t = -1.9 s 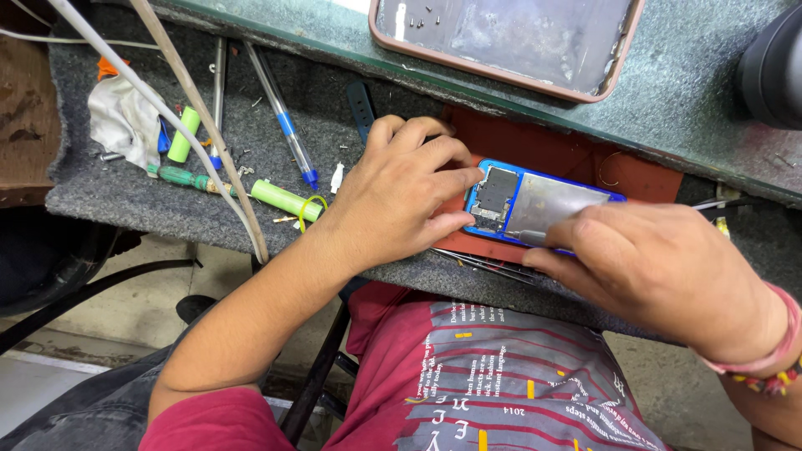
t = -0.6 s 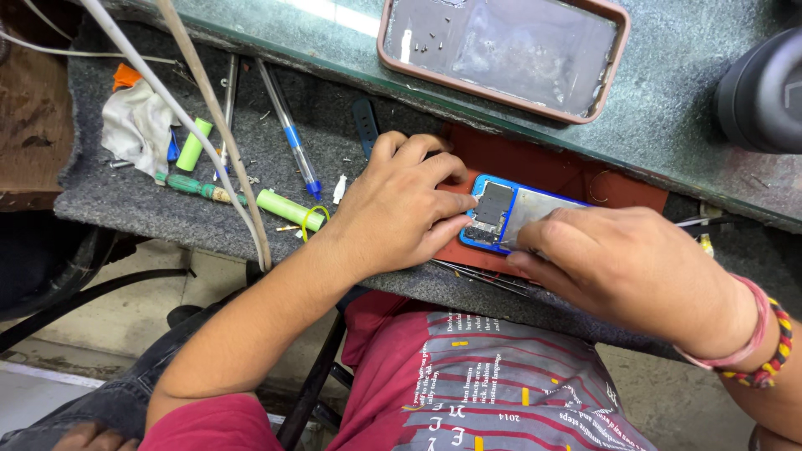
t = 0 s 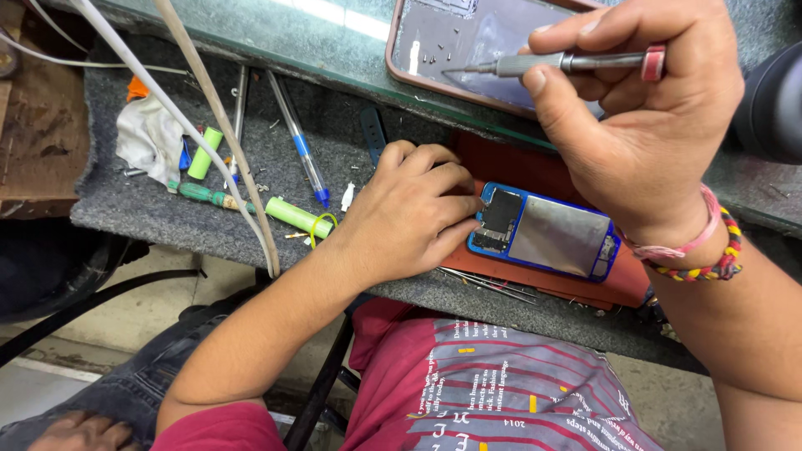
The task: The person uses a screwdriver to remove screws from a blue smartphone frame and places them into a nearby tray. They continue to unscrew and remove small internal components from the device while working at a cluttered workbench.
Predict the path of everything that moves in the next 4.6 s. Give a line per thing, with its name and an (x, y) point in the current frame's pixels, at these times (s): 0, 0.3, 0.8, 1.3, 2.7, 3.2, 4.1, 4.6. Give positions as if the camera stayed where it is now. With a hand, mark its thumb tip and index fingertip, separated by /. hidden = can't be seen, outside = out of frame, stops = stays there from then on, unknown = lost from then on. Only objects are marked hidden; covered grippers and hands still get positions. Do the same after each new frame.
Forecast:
silver precision screwdriver with red cap: (558, 63) (612, 79) (586, 185) (583, 206) (693, 247) (687, 241) (690, 234) (687, 230)
left hand: (474, 230)/(471, 209) (480, 218)/(477, 204) (479, 216)/(478, 199) (476, 213)/(473, 202) (493, 258)/(500, 224) (493, 254)/(500, 224) (488, 254)/(498, 224) (486, 253)/(497, 224)
right hand: (553, 84)/(608, 50) (603, 87)/(678, 55) (581, 183)/(636, 162) (564, 217)/(633, 189) (675, 250)/(722, 250) (670, 243)/(706, 245) (665, 243)/(695, 215) (656, 245)/(679, 216)

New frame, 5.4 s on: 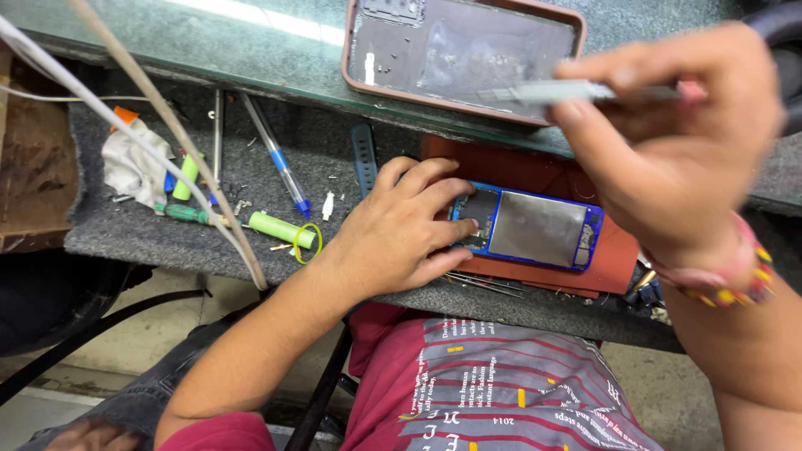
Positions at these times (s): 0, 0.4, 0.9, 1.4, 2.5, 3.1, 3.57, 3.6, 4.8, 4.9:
silver precision screwdriver with red cap: (591, 91) (501, 47) (552, 177) (557, 186) (679, 242) (678, 228) (676, 218) (677, 218) (516, 67) (495, 67)
left hand: (466, 260)/(470, 230) (467, 254)/(466, 225) (444, 210)/(436, 187) (446, 211)/(440, 202) (470, 266)/(477, 221) (469, 261)/(479, 218) (467, 259)/(478, 218) (467, 259)/(478, 218) (465, 267)/(466, 229) (465, 264)/(466, 228)
right hand: (574, 106)/(634, 79) (499, 57)/(554, 32) (554, 176)/(599, 149) (554, 188)/(606, 164) (674, 248)/(710, 250) (673, 236)/(705, 237) (659, 232)/(687, 215) (658, 233)/(686, 213) (511, 79)/(564, 36) (493, 78)/(541, 33)

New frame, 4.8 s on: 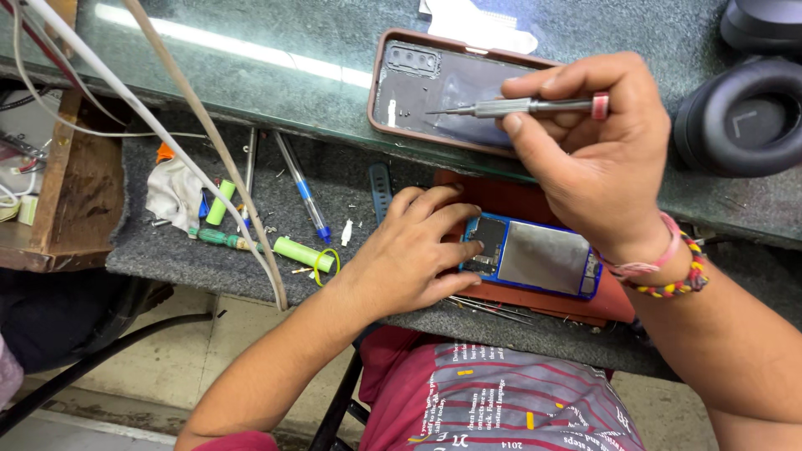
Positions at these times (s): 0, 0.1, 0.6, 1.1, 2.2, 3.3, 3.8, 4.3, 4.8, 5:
silver precision screwdriver with red cap: (519, 108) (501, 107) (544, 158) (556, 209) (599, 244) (652, 313) (648, 312) (647, 314) (647, 313) (634, 311)
left hand: (473, 287)/(474, 251) (472, 284)/(474, 250) (449, 218)/(437, 205) (457, 236)/(454, 220) (462, 235)/(456, 224) (472, 244)/(471, 236) stops
right hand: (515, 118)/(560, 83) (499, 117)/(539, 80) (551, 165)/(596, 128) (559, 218)/(595, 196) (599, 252)/(653, 231) (641, 322)/(674, 316) (641, 323)/(677, 322) (640, 325)/(676, 321) (636, 323)/(670, 318) (635, 335)/(652, 327)

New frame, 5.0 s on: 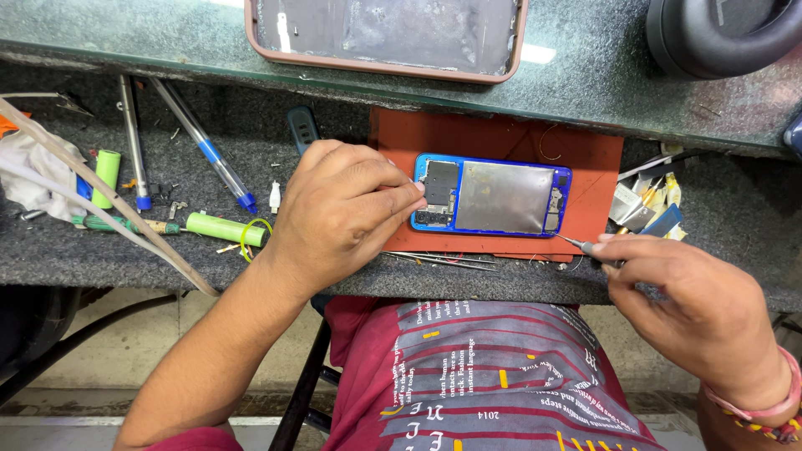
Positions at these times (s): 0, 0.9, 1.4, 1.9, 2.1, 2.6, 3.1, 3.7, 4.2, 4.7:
silver precision screwdriver with red cap: (605, 257) (617, 259) (612, 252) (573, 299) (572, 299) (568, 302) (560, 303) (560, 301) (556, 298) (620, 270)
left hand: (417, 209)/(417, 196) (463, 259)/(461, 247) (484, 274)/(474, 264) (483, 281)/(477, 268) (482, 282)/(476, 269) (481, 283)/(474, 270) (480, 281)/(474, 271) (478, 281)/(471, 270) (479, 281)/(472, 270) (481, 271)/(479, 235)
right hand: (607, 282)/(626, 273) (598, 280)/(620, 249) (597, 266)/(624, 250) (557, 306)/(614, 299) (554, 307)/(610, 300) (551, 312)/(605, 314) (549, 316)/(605, 319) (552, 314)/(610, 320) (550, 312)/(607, 314) (599, 269)/(657, 281)

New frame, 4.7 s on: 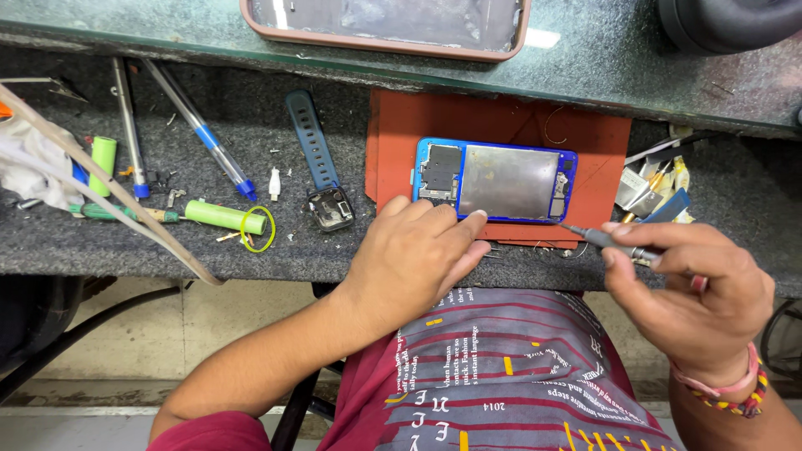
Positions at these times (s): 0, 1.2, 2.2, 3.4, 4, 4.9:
silver precision screwdriver with red cap: (627, 251) (628, 245) (626, 244) (592, 234) (595, 236) (586, 236)
right hand: (605, 251)/(665, 261) (612, 245)/(665, 246) (612, 246)/(664, 247) (602, 265)/(629, 257) (596, 263)/(623, 251) (590, 269)/(608, 249)

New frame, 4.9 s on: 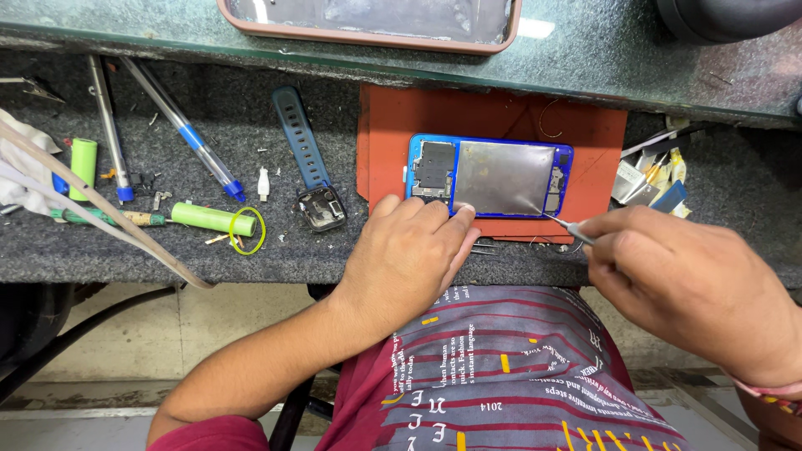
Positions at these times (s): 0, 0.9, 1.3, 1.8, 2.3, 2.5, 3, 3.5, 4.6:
silver precision screwdriver with red cap: (581, 233) (571, 229) (590, 230) (587, 233) (588, 232) (585, 232) (584, 228) (644, 222) outside
left hand: (475, 240)/(466, 212) (475, 240)/(466, 213) (475, 239)/(466, 212) (475, 238)/(467, 211) (475, 239)/(467, 210) (475, 238)/(467, 211) (474, 239)/(465, 212) (449, 229)/(442, 216) (414, 219)/(407, 206)
right hand: (585, 266)/(604, 246) (603, 276)/(617, 271) (589, 254)/(618, 243) (587, 262)/(612, 251) (578, 261)/(613, 248) (582, 266)/(607, 248) (587, 267)/(604, 240) (634, 228)/(673, 196) outside

